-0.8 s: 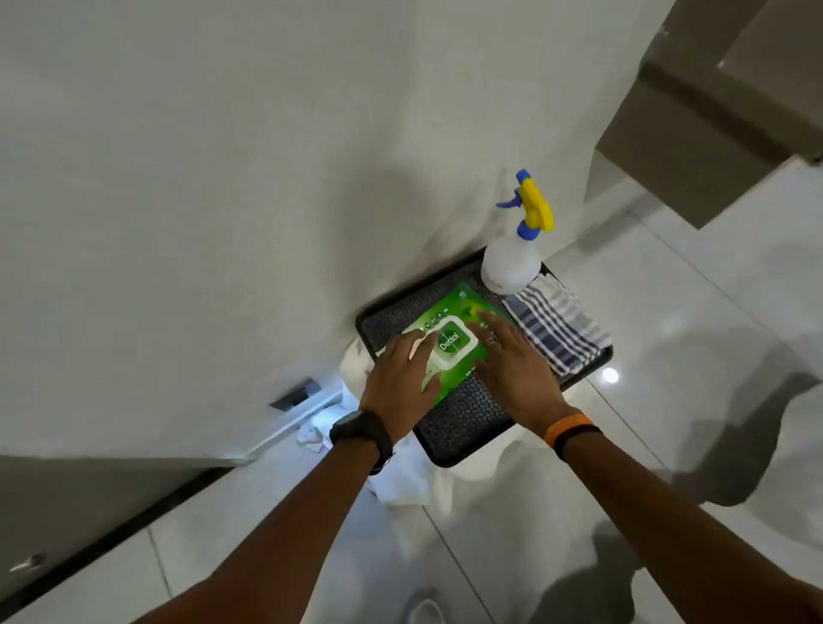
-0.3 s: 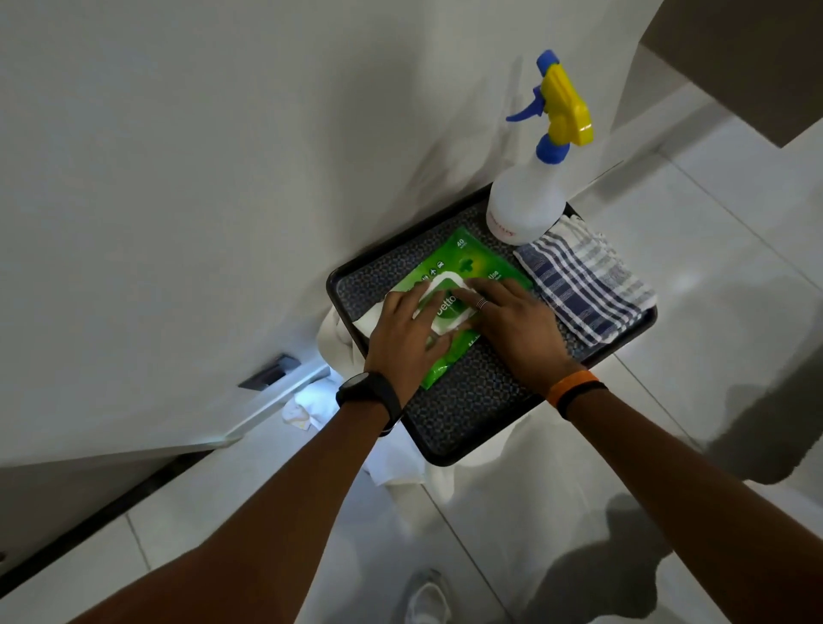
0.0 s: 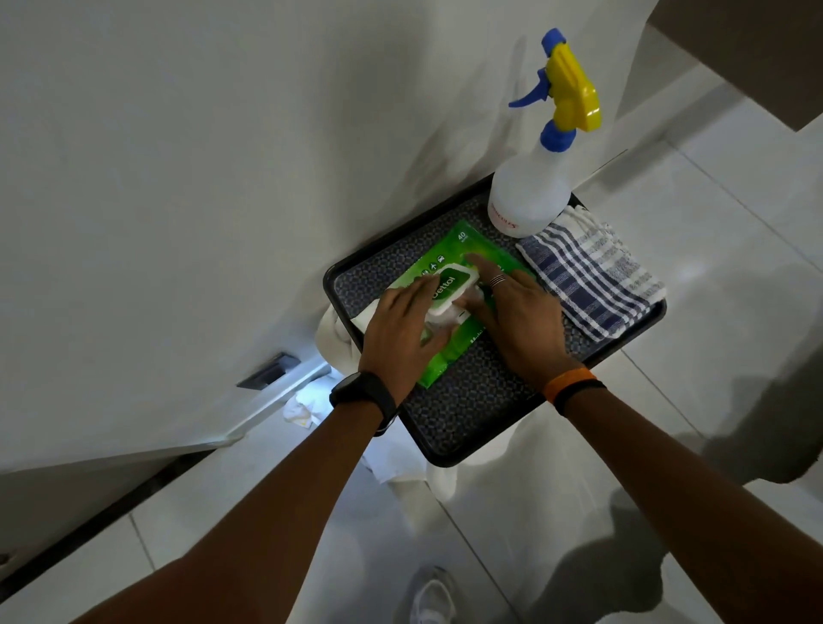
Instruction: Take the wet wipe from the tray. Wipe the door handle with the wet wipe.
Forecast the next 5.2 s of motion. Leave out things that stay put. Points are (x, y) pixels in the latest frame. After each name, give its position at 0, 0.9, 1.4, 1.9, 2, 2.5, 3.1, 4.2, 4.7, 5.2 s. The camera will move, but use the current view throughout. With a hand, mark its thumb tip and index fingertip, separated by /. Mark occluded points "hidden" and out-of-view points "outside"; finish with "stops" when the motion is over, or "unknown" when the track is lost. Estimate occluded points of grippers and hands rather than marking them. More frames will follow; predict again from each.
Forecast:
white wet wipe: hidden (442, 307) (492, 325) (295, 332) (133, 355) hidden hidden hidden hidden hidden
left hand: (451, 321)/(431, 280) (421, 293)/(429, 266) (447, 337)/(452, 303) (245, 351)/(236, 305) (99, 381)/(82, 338) unknown
right hand: (463, 296)/(472, 263) (455, 295)/(463, 292) (502, 329)/(506, 307) (294, 362)/(307, 336) (158, 395)/(157, 368) unknown

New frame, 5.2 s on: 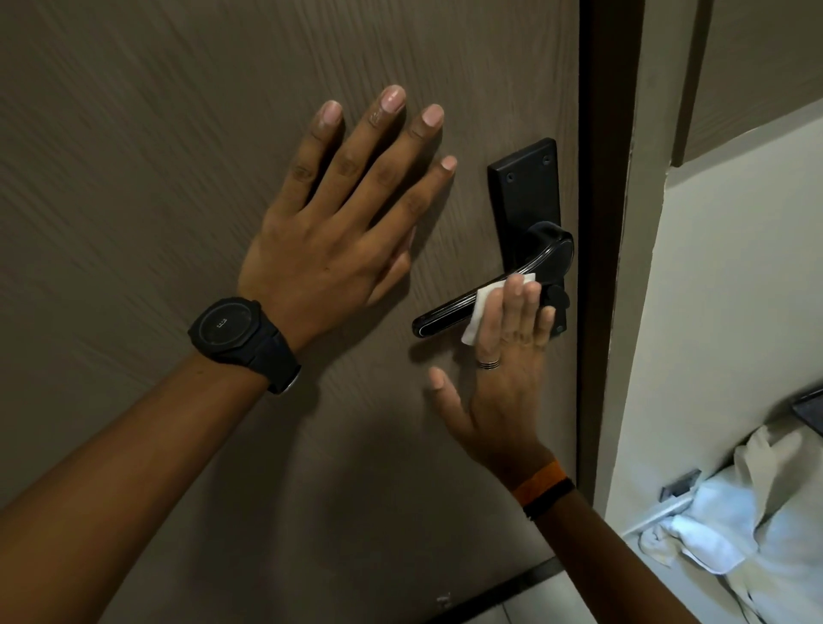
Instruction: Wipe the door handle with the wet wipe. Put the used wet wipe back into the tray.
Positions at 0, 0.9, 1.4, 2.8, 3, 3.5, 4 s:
white wet wipe: (490, 305) (524, 288) (520, 302) outside outside outside outside
left hand: (402, 208)/(430, 133) (411, 221)/(435, 138) (496, 377)/(512, 339) outside outside outside outside
right hand: (428, 358)/(496, 286) (476, 333)/(543, 260) (545, 305)/(552, 266) outside outside outside outside

